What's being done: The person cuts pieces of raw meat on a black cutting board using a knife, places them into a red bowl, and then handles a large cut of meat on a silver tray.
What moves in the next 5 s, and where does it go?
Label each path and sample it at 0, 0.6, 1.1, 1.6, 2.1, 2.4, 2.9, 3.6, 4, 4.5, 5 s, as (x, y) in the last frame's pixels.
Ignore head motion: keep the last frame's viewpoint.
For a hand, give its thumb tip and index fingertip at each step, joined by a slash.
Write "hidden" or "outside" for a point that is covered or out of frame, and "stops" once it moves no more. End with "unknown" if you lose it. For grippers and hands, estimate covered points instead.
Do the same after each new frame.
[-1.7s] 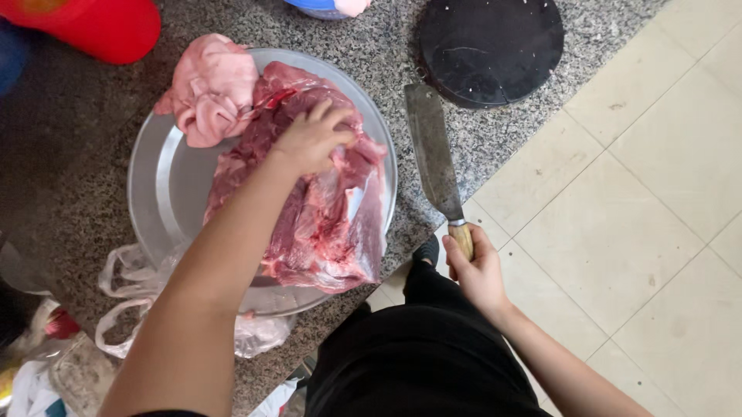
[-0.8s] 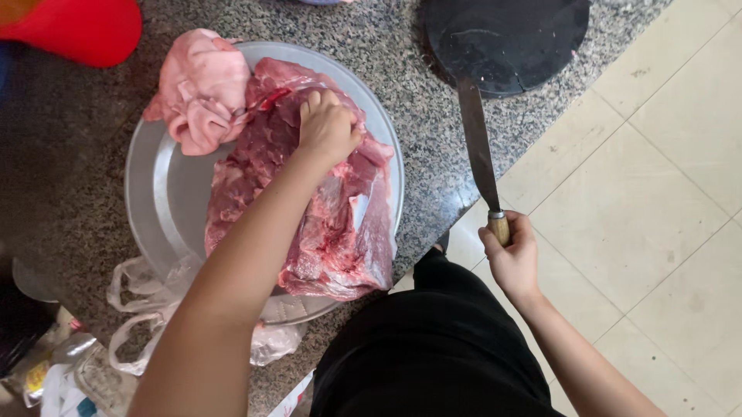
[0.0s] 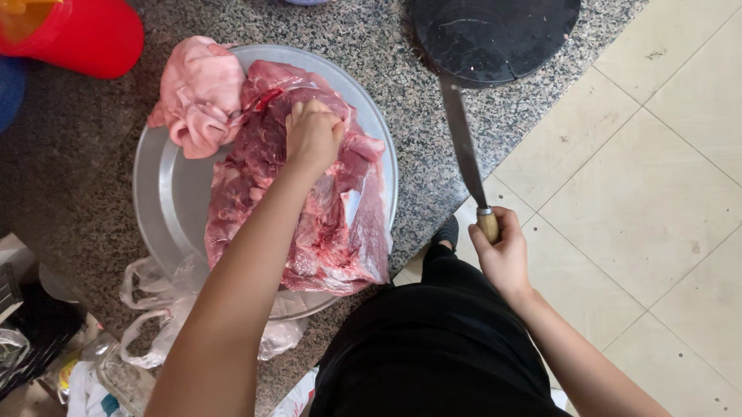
cleaver knife with wooden handle: (468, 160) (417, 150) (346, 147) (292, 177) (302, 162) (376, 114) (479, 140) (378, 141) (447, 82) (440, 68) (407, 102)
large cut of raw meat: (304, 183) (300, 199) (294, 202) (294, 202) (294, 202) (294, 202) (322, 190) (323, 186) (327, 189) (332, 187) (333, 184)
left hand: (343, 126)/(339, 125) (293, 150)/(303, 157) (196, 303)/(212, 290) (269, 322)/(264, 317) (245, 307)/(227, 298) (326, 198)/(313, 180) (338, 155)/(349, 129) (328, 144)/(347, 124) (330, 142)/(342, 121) (323, 124)/(334, 116) (320, 120)/(330, 112)
right hand: (472, 225)/(485, 212) (439, 215)/(448, 201) (388, 216)/(392, 202) (349, 235)/(350, 220) (354, 224)/(357, 209) (408, 187)/(408, 175) (514, 187)/(514, 168) (419, 134)/(382, 141) (491, 66)/(451, 78) (485, 45)/(448, 62) (452, 82)/(412, 98)

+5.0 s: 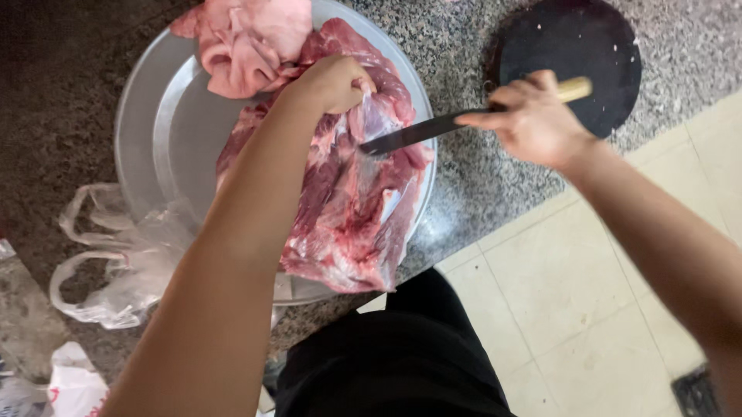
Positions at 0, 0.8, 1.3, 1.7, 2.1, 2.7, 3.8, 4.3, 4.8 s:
cleaver knife with wooden handle: (454, 123) (498, 90) (532, 108) (497, 121) (493, 124) (436, 99) (463, 60) (534, 97) (473, 153)
large cut of raw meat: (336, 162) (318, 171) (329, 176) (309, 178) (324, 169) (321, 173) (320, 170) (316, 172) (336, 167)
left hand: (358, 95)/(369, 92) (338, 91)/(352, 96) (389, 140)/(383, 77) (348, 110)/(350, 53) (352, 108)/(359, 57) (348, 111)/(357, 60) (347, 98)/(348, 52) (388, 103)/(400, 88) (379, 116)/(385, 89)
right hand: (503, 126)/(462, 121) (542, 96)/(501, 91) (554, 122)/(543, 108) (528, 137)/(517, 124) (528, 131)/(510, 125) (468, 92)/(437, 101) (500, 56)/(465, 57) (558, 116)/(547, 98) (482, 177)/(480, 153)

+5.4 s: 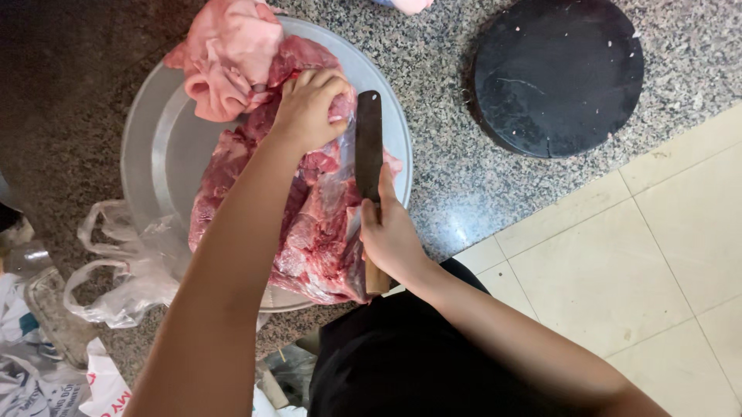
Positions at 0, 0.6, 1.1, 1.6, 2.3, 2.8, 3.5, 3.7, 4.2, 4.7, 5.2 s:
cleaver knife with wooden handle: (370, 174) (358, 180) (355, 204) (387, 227) (423, 225) (428, 213) (436, 139) (458, 111) (455, 225) (377, 258) (326, 287)
large cut of raw meat: (304, 180) (299, 180) (300, 182) (305, 182) (295, 182) (287, 180) (324, 170) (336, 165) (328, 166) (336, 163) (330, 168)
round silver tray: (267, 163) (267, 163) (267, 163) (267, 163) (267, 163) (267, 163) (285, 173) (293, 172) (292, 161) stops
left hand: (342, 123)/(346, 93) (341, 121)/(342, 96) (338, 113)/(333, 93) (329, 129)/(324, 101) (291, 201)/(244, 112) (283, 178)/(231, 107) (314, 161)/(261, 119) (327, 153)/(268, 118) (338, 219)/(332, 170) (329, 227)/(322, 197) (323, 211)/(317, 187)
right hand: (364, 207)/(390, 169) (354, 210)/(379, 168) (353, 231)/(378, 191) (388, 255)/(402, 212) (414, 252)/(430, 232) (420, 239)/(416, 229) (438, 177)/(438, 166) (453, 150)/(455, 139) (436, 267)/(446, 260) (364, 319)/(391, 287) (322, 337)/(341, 300)

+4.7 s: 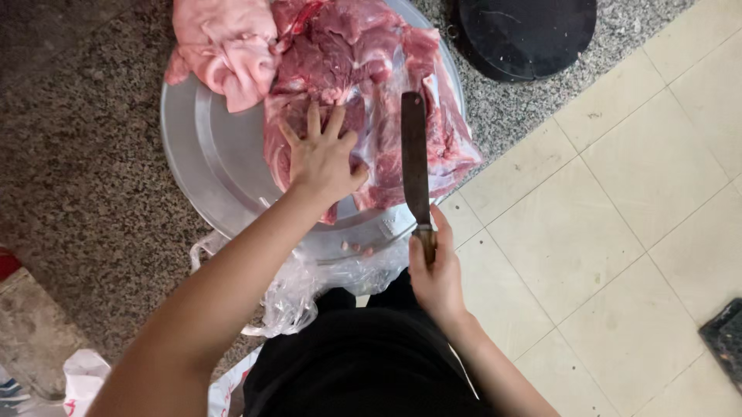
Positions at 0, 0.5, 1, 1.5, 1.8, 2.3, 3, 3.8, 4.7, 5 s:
cleaver knife with wooden handle: (417, 180) (371, 216) (512, 213) (461, 247) (505, 178) (471, 271) (334, 160) (331, 197) (292, 289) (307, 213)
large cut of raw meat: (362, 104) (357, 109) (355, 113) (357, 124) (363, 128) (338, 129) (332, 115) (338, 119) (328, 124) (331, 129)
left hand: (358, 170)/(348, 142) (351, 155)/(344, 131) (358, 163)/(325, 139) (329, 204)/(292, 121) (310, 196)/(295, 132) (266, 174)/(276, 129) (261, 145)/(271, 104) (252, 137)/(275, 99) (227, 134)/(256, 101) (228, 139)/(256, 104)
right hand: (413, 239)/(433, 206) (375, 267)/(388, 227) (490, 284)/(488, 267) (470, 277)/(460, 269) (487, 213)/(502, 196) (448, 314)/(464, 299) (319, 193)/(326, 204) (316, 236)/(323, 240) (282, 322)/(294, 329) (296, 241)/(302, 249)

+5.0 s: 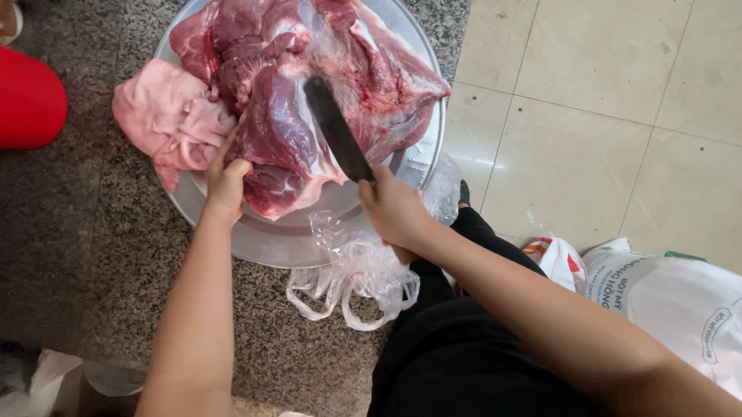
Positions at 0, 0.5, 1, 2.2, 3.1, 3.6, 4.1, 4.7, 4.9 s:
cleaver knife with wooden handle: (351, 156) (354, 204) (383, 204) (390, 49) (323, 55) (338, 74) (398, 31) (408, 13) (392, 30)
large cut of raw meat: (311, 90) (308, 84) (299, 74) (291, 43) (297, 73) (302, 71) (296, 67) (307, 54) (307, 58)
left hand: (248, 166)/(243, 125) (250, 154)/(243, 113) (220, 139)/(221, 105) (304, 31)/outside (235, 28)/(228, 36) (227, 34)/(228, 38) (245, 35)/(235, 4) (278, 53)/(262, 32) (277, 58)/(252, 24)
right hand: (362, 183)/(373, 189) (363, 224)/(374, 225) (399, 230)/(410, 242) (404, 85)/(413, 100) (333, 81)/(343, 93) (345, 88)/(354, 91) (415, 50)/(432, 71) (426, 43)/(427, 52) (411, 58)/(416, 71)

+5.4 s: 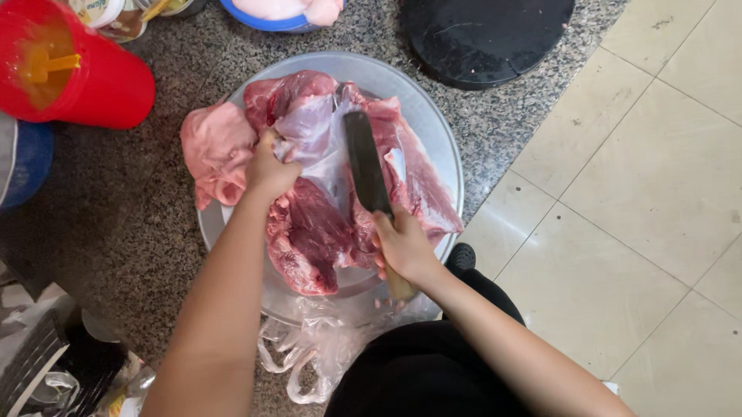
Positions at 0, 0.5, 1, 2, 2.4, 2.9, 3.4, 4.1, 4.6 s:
cleaver knife with wooden handle: (373, 191) (328, 157) (327, 220) (322, 202) (354, 290) (304, 176) (344, 279) (317, 239) (373, 240)
large cut of raw meat: (339, 176) (331, 178) (318, 169) (315, 170) (326, 166) stops
left hand: (296, 167)/(275, 130) (282, 168)/(259, 136) (269, 166)/(247, 133) (270, 165)/(248, 134) (272, 162)/(254, 128) (264, 163)/(244, 130) (259, 166)/(244, 131) (253, 168)/(238, 131) (259, 161)/(240, 124)
right hand: (375, 217)/(378, 222) (327, 177)/(331, 189) (333, 248)/(339, 255) (327, 225)/(339, 227) (362, 314)/(377, 318) (306, 204)/(321, 208) (354, 317)/(366, 314) (316, 259)/(329, 259) (374, 279)/(382, 292)

